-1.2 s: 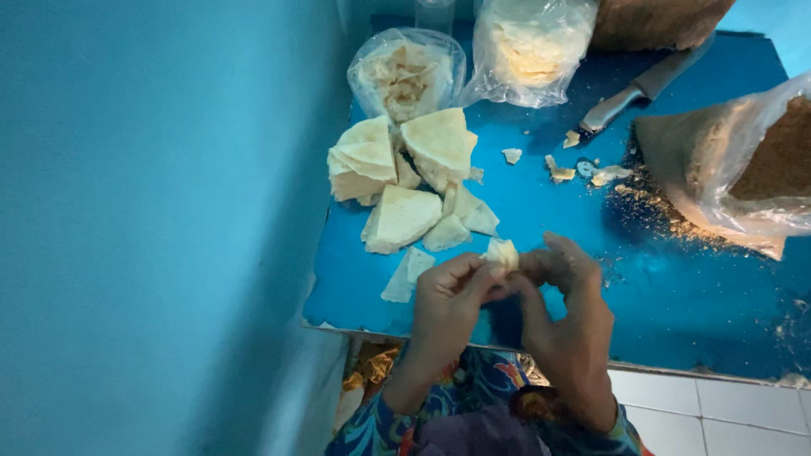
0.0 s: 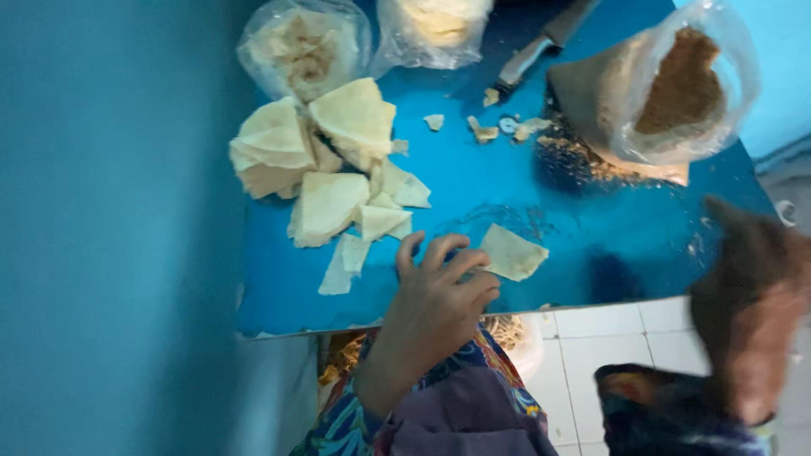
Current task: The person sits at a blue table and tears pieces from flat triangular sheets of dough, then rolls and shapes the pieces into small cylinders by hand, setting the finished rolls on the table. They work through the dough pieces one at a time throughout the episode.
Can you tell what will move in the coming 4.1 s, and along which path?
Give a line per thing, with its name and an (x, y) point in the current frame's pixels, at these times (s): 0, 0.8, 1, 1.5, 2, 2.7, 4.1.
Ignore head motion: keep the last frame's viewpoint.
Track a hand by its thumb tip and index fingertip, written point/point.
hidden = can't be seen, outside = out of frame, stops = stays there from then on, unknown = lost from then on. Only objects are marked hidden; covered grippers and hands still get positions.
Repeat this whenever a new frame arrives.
thin translucent dough sheet: (513, 253) (513, 253) (513, 253) (513, 253) (513, 253) (513, 253) (499, 272)
left hand: (496, 296)/(490, 288) (469, 292)/(475, 286) (473, 294)/(474, 288) (475, 289)/(468, 294) (475, 286)/(463, 284) (457, 282)/(471, 279) (472, 285)/(474, 284)
right hand: (704, 267)/(697, 233) (584, 288)/(536, 258) (521, 274)/(482, 240) (518, 278)/(478, 241) (669, 167)/(632, 151) (618, 109)/(639, 57) (533, 272)/(536, 232)

